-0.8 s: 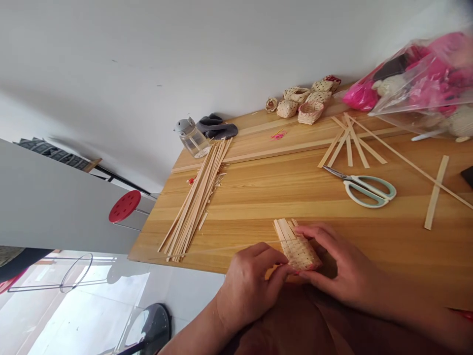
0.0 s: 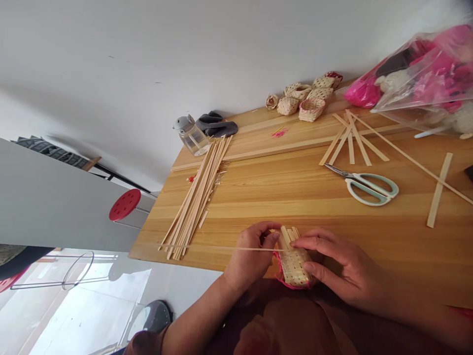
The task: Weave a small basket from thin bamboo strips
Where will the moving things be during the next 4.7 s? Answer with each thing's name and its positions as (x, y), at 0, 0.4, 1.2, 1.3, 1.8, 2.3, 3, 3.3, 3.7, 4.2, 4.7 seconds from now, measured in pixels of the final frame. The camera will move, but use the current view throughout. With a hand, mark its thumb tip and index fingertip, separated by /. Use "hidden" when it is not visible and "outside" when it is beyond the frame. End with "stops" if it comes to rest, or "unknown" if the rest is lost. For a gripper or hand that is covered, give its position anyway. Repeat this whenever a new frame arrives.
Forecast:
thin bamboo weaving strip: (255, 249) (201, 278) (223, 285) (253, 217) (251, 196) (240, 232) hidden hidden hidden hidden (253, 272)
left hand: (276, 234)/(281, 227) (276, 235)/(282, 226) (289, 231)/(278, 231) (289, 231)/(279, 231) (275, 219)/(283, 230) (261, 237)/(262, 246) (282, 260)/(286, 263) (280, 254)/(286, 245) (280, 233)/(282, 234) (280, 236)/(282, 238) (281, 238)/(278, 239)
right hand: (308, 263)/(293, 247) (307, 262)/(294, 252) (293, 250)/(302, 258) (295, 249)/(302, 257) (290, 244)/(298, 251) (294, 252)/(299, 257) (294, 268)/(297, 258) (294, 266)/(297, 258) (297, 249)/(289, 251) (291, 248)/(296, 253) (288, 243)/(293, 247)

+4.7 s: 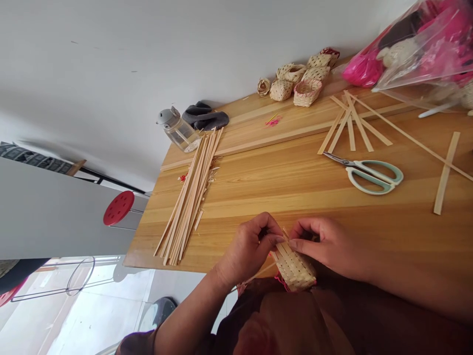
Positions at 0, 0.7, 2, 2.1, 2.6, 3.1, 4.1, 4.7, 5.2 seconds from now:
partly woven bamboo basket with pink trim: (293, 265) (292, 267) (299, 264) (300, 264) (301, 266) (302, 271) (301, 270) (301, 269) (298, 264)
thin bamboo weaving strip: (253, 276) (252, 280) (241, 254) (239, 241) (227, 329) (219, 316) (266, 231) (252, 202) (232, 228)
left hand: (282, 237)/(278, 239) (283, 237)/(276, 238) (266, 284)/(286, 276) (258, 273)/(273, 247) (279, 238)/(286, 221) (288, 240)/(282, 235) (294, 240)/(285, 238) (281, 226)/(285, 233) (266, 231)/(267, 239)
right hand: (289, 242)/(294, 246) (289, 246)/(291, 249) (312, 262)/(292, 261) (312, 260)/(291, 256) (309, 262)/(299, 266) (299, 260)/(303, 270) (301, 256)/(308, 263) (296, 247)/(308, 258) (298, 256)/(301, 255)

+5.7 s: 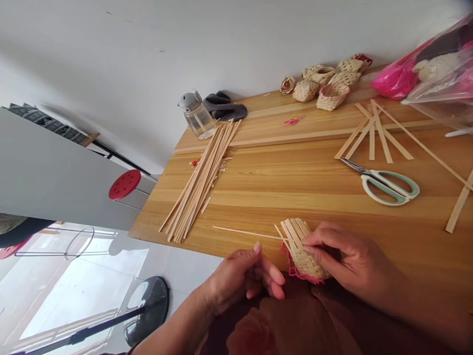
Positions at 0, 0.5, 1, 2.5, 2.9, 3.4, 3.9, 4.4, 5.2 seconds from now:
thin bamboo weaving strip: (249, 233) (226, 258) (289, 249) (248, 270) (219, 284) (224, 275) (248, 255) (226, 253) (237, 249)
left hand: (263, 244)/(281, 285) (288, 246)/(291, 246) (292, 254)/(294, 243) (298, 228)/(292, 231) (300, 230)/(292, 232) (296, 229)/(290, 229) (299, 230)/(289, 234) (297, 228)/(290, 230) (296, 239)/(295, 232)
right hand: (310, 247)/(307, 255) (307, 262)/(301, 248) (317, 254)/(316, 245) (311, 253)/(311, 259) (304, 235)/(297, 222) (296, 229)/(306, 233) (298, 238)/(311, 237) (298, 236)/(299, 239) (303, 239)/(298, 246)

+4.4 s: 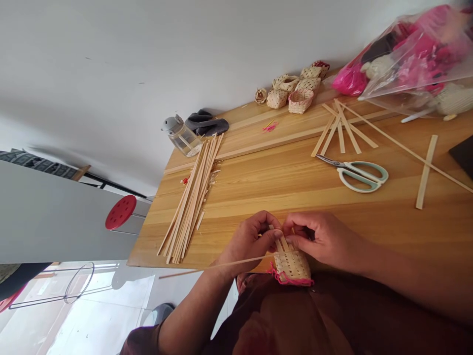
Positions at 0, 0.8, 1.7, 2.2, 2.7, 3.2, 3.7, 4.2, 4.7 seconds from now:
thin bamboo weaving strip: (220, 265) (231, 259) (235, 259) (250, 221) (255, 206) (241, 192) (231, 221) (219, 258) (218, 265)
left hand: (283, 229)/(278, 231) (284, 239)/(283, 233) (285, 236)/(283, 233) (285, 232)/(281, 235) (282, 231)/(283, 234) (273, 234)/(281, 227) (275, 248)/(278, 257) (278, 253)/(286, 257) (275, 253)/(283, 255)
right hand: (286, 236)/(288, 239) (290, 238)/(288, 245) (294, 248)/(298, 253) (288, 246)/(298, 252) (289, 234)/(288, 241) (285, 236)/(286, 243) (286, 237)/(287, 243) (286, 231)/(294, 245) (295, 255)/(293, 251)

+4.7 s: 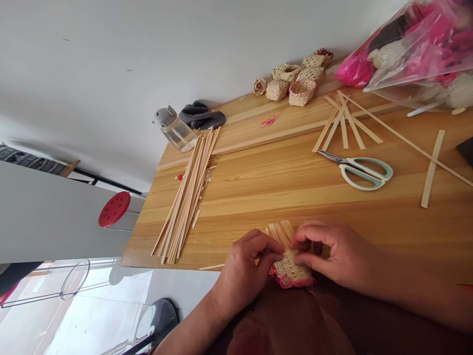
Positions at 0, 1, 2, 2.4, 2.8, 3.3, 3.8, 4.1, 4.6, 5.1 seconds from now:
partly woven bamboo basket with pink trim: (291, 259) (292, 270) (291, 287) (291, 291) (293, 288) (298, 262) (295, 267) (296, 270) (300, 272) (301, 276)
thin bamboo weaving strip: (214, 267) (223, 252) hidden hidden hidden hidden (232, 272) (318, 318) (304, 331) (319, 333)
left hand: (274, 254)/(283, 257) (294, 254)/(279, 237) (300, 275)/(282, 247) (301, 277)/(281, 250) (302, 269)/(289, 243) outside (285, 252)/(285, 228) (286, 247)/(284, 234) (286, 249)/(279, 242) (301, 253)/(283, 250)
right hand: (296, 256)/(293, 253) (295, 264)/(280, 252) (294, 280)/(285, 271) (297, 291)/(292, 272) (299, 284)/(295, 274) (303, 254)/(290, 247) (307, 256)/(290, 246) (301, 252)/(287, 236) (298, 248)/(286, 233) (299, 254)/(299, 243)

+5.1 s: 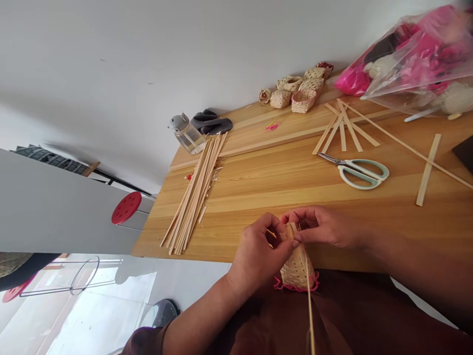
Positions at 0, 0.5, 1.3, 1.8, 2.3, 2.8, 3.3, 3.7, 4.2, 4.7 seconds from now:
partly woven bamboo basket with pink trim: (296, 262) (293, 261) (294, 261) (294, 262) (292, 262) (292, 261) (291, 263) (290, 260) (289, 256) (286, 256)
thin bamboo weaving strip: (310, 311) (247, 310) (265, 304) (269, 219) (270, 223) (245, 209) (240, 223) (235, 237) (234, 240) (218, 251)
left hand: (297, 242)/(281, 240) (288, 242)/(288, 228) (285, 238)/(289, 233) (290, 241)/(287, 238) (286, 226)/(283, 227) (279, 218)/(276, 226) (271, 226)/(272, 231) (266, 235)/(265, 240) (283, 280)/(279, 284) (278, 257)/(280, 240)
right hand: (294, 240)/(296, 235) (292, 237)/(292, 236) (299, 256)/(296, 259) (296, 253)/(307, 260) (291, 237)/(292, 240) (289, 249)/(290, 244) (286, 250)/(288, 243) (286, 248)/(293, 247) (286, 251)/(292, 245) (290, 256)/(287, 244)

